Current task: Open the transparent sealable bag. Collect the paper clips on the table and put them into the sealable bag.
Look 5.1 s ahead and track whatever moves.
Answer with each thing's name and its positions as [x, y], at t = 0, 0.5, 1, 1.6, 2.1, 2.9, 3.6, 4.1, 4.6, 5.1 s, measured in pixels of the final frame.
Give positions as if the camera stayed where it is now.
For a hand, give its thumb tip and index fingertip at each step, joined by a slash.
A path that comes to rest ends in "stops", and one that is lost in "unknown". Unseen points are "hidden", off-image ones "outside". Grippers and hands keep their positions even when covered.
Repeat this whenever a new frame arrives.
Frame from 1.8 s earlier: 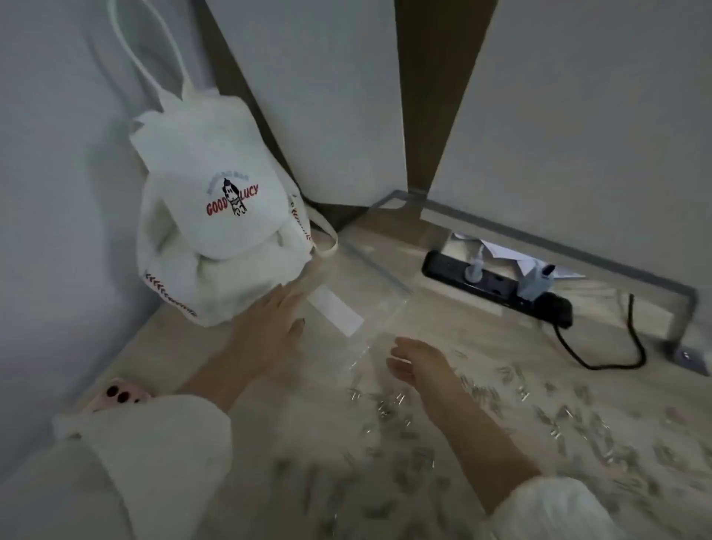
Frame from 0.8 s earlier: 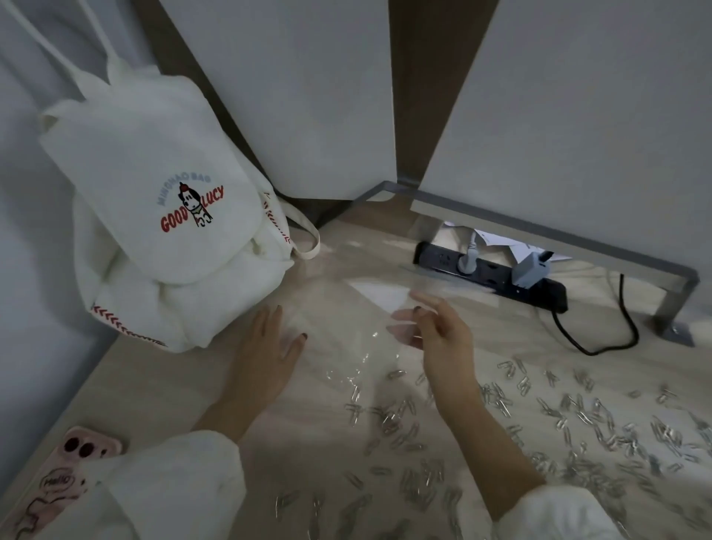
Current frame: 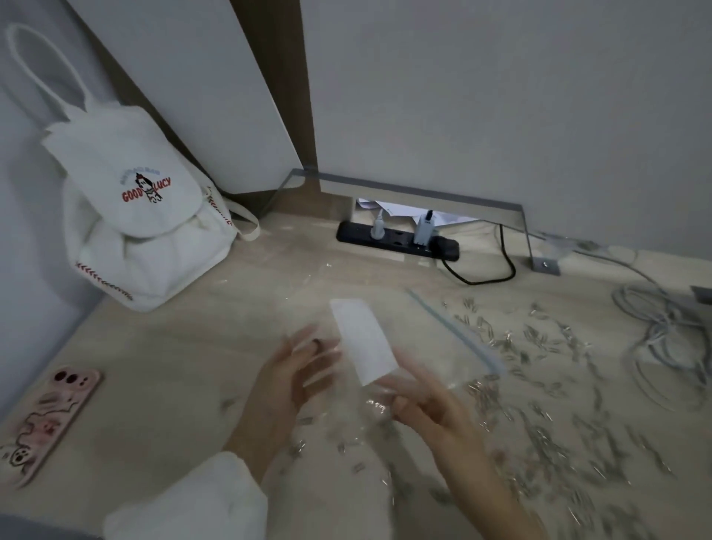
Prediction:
clear zip bag with blue seal: [398, 345] [388, 410] [503, 409] [488, 392] [484, 374] [455, 373] [430, 406] [416, 379] [372, 367] [193, 402]
left hand: [315, 343]/[322, 327] [313, 388]/[330, 364] [494, 430]/[458, 426] [479, 418]/[471, 440] [478, 410]/[471, 431] [465, 399]/[455, 395] [413, 392]/[405, 395] [354, 357]/[335, 375] [295, 325]/[305, 352] [150, 371]/[148, 345]
right hand: [390, 398]/[391, 351] [470, 423]/[446, 423] [471, 444]/[486, 458] [485, 423]/[497, 436] [482, 406]/[490, 415] [449, 410]/[462, 417] [436, 410]/[449, 408] [482, 361]/[487, 391] [449, 362]/[440, 383] [260, 397]/[250, 413]

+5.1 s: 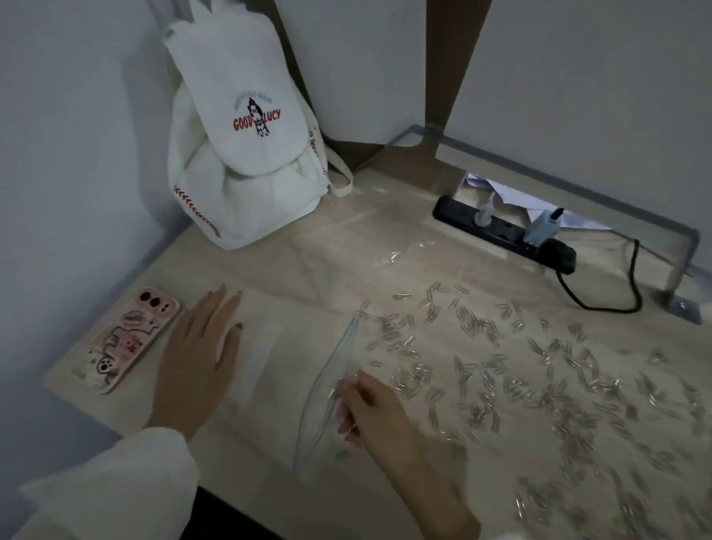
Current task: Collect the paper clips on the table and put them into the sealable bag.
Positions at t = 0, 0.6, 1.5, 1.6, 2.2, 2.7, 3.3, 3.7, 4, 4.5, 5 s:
clear zip bag with blue seal: [280, 379] [269, 374] [245, 370] [263, 372] [316, 393] [335, 390] [342, 392] [342, 384] [342, 388] [351, 387] [354, 387]
bunch of silver paper clips: hidden hidden [403, 392] [417, 392] [451, 424] [483, 430] [376, 400] hidden hidden hidden hidden
bunch of silver paper clips: hidden hidden hidden hidden hidden hidden [491, 443] [484, 438] [481, 436] [467, 445] [500, 452]
left hand: [236, 327]/[235, 296] [230, 354]/[220, 334] [246, 362]/[260, 337] [264, 365]/[278, 344] [324, 387]/[333, 367] [350, 384]/[353, 367] [347, 380]/[361, 363] [355, 379]/[355, 367] [352, 386]/[355, 371] [360, 384]/[362, 369] [361, 379]/[368, 369]
right hand: [342, 385]/[332, 402] [314, 378]/[309, 394] [373, 415]/[367, 386] [396, 406]/[395, 375] [445, 450]/[438, 417] [481, 431]/[478, 419] [372, 398]/[353, 395] [471, 420]/[476, 393] [460, 456]/[488, 397] [463, 453]/[458, 427] [486, 453]/[484, 449]

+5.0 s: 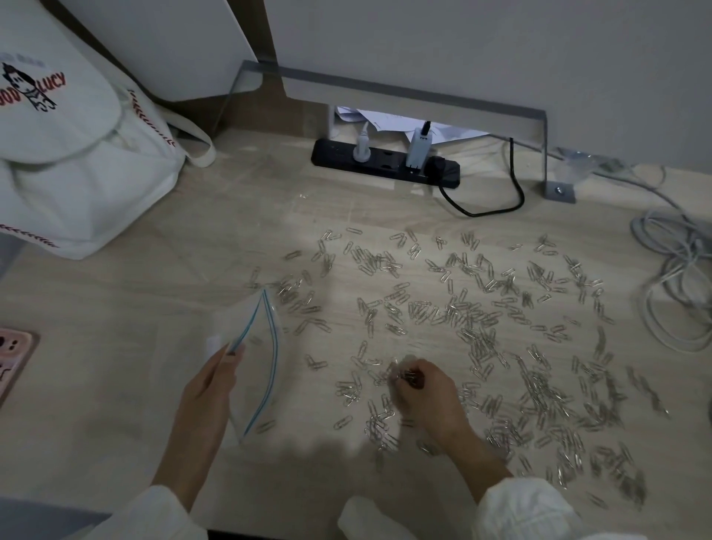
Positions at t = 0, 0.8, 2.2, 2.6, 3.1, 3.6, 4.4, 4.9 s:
clear zip bag with blue seal: [236, 362] [232, 370] [233, 381] [226, 378] [202, 363] [213, 356] [167, 326] [151, 340]
bunch of silver paper clips: [408, 375] [251, 372] hidden hidden hidden hidden hidden hidden
bunch of silver paper clips: hidden hidden [397, 395] [364, 388] [360, 381] [367, 355] hidden hidden
bunch of silver paper clips: hidden hidden hidden hidden hidden [284, 300] [306, 283] [293, 314]
left hand: [241, 352]/[250, 339] [229, 358]/[243, 339] [246, 368]/[248, 353] [232, 366]/[239, 352] [196, 352]/[217, 341] [221, 339]/[234, 331] [152, 308]/[185, 301] [126, 324]/[160, 311]
right hand: [399, 380]/[396, 377] [257, 365]/[251, 356] [401, 418]/[400, 372] [371, 389]/[368, 380] [360, 380]/[353, 364] [361, 357]/[362, 357] [321, 277]/[325, 253] [280, 343]/[284, 316]

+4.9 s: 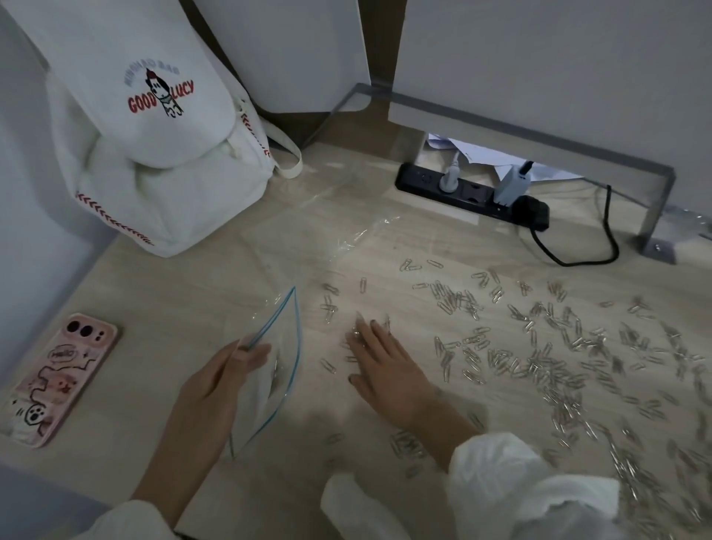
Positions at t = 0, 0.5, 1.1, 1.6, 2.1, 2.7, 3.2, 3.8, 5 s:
clear zip bag with blue seal: [261, 370] [297, 403] [317, 432] [321, 415] [327, 408] [326, 404] [327, 405] [329, 405] [322, 400]
bunch of silver paper clips: [365, 343] [416, 422] [453, 426] [355, 426] hidden hidden hidden hidden hidden
bunch of silver paper clips: hidden hidden hidden hidden hidden [457, 439] [432, 436] [420, 406] hidden
bunch of silver paper clips: hidden hidden hidden hidden hidden hidden hidden [497, 370] [454, 366]
left hand: [243, 351]/[269, 338] [299, 386]/[304, 367] [313, 412]/[316, 384] [324, 400]/[328, 370] [324, 392]/[327, 368] [326, 390]/[328, 371] [327, 393]/[328, 371] [340, 390]/[330, 374] [313, 382]/[319, 368]
right hand: [353, 373]/[356, 343] [410, 465]/[403, 432] [459, 418]/[449, 423] [355, 420]/[351, 408] [415, 410]/[409, 404] [430, 459]/[466, 427] [435, 433]/[435, 425] [406, 400]/[409, 405] [408, 389]/[425, 343]

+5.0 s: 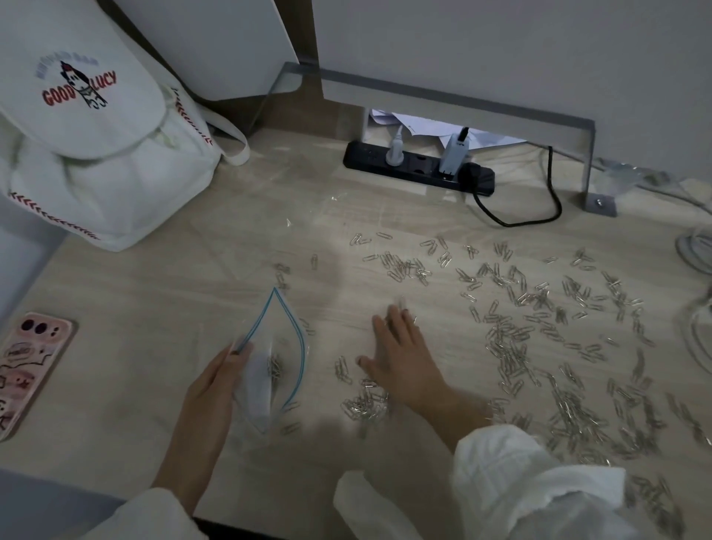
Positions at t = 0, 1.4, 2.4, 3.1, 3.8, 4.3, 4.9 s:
clear zip bag with blue seal: [261, 365] [257, 380] [264, 375] [257, 378] [263, 376] [251, 379] [179, 344]
bunch of silver paper clips: [400, 328] [374, 364] hidden hidden hidden hidden hidden
bunch of silver paper clips: hidden [377, 418] [385, 407] [377, 392] [386, 372] hidden hidden
left hand: [251, 349]/[258, 336] [251, 369]/[255, 349] [258, 365]/[263, 346] [246, 363]/[257, 345] [255, 357]/[259, 340] [239, 357]/[251, 339] [150, 329]/[166, 313]
right hand: [358, 353]/[376, 311] [378, 363]/[372, 350] [357, 426]/[397, 398] [375, 389]/[381, 388] [372, 365]/[368, 364] [300, 378]/[283, 373] [320, 401]/[350, 361]

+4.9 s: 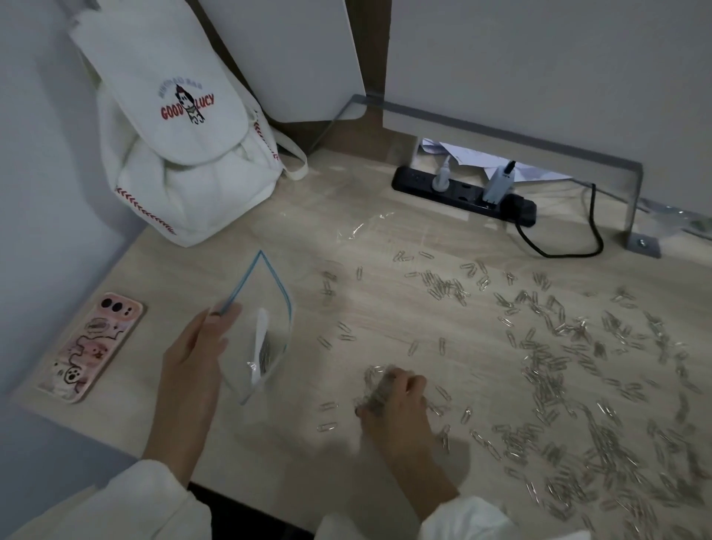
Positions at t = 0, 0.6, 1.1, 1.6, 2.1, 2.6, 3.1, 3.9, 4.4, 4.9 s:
clear zip bag with blue seal: [254, 328] [307, 332] [313, 361] [310, 354] [297, 331] [308, 336] [312, 367] [325, 381] [323, 370] [315, 364]
bunch of silver paper clips: [380, 390] [418, 398] [437, 407] [412, 403] [415, 399] [435, 377] [372, 372] hidden hidden hidden
bunch of silver paper clips: hidden hidden hidden hidden hidden hidden hidden [518, 443] [418, 403] [417, 407]
left hand: [233, 313]/[246, 300] [306, 305]/[315, 291] [335, 340]/[345, 320] [308, 334]/[316, 318] [300, 316]/[305, 306] [313, 320]/[322, 313] [330, 345]/[341, 328] [343, 367]/[350, 346] [321, 350]/[324, 333] [308, 346]/[310, 329]
right hand: [358, 404]/[388, 370] [415, 385]/[420, 385] [436, 403]/[444, 399] [412, 408]/[407, 400] [419, 403]/[426, 376] [424, 377]/[432, 373] [363, 371]/[359, 349] [493, 451]/[525, 431] [398, 416]/[423, 385] [414, 413]/[414, 408]

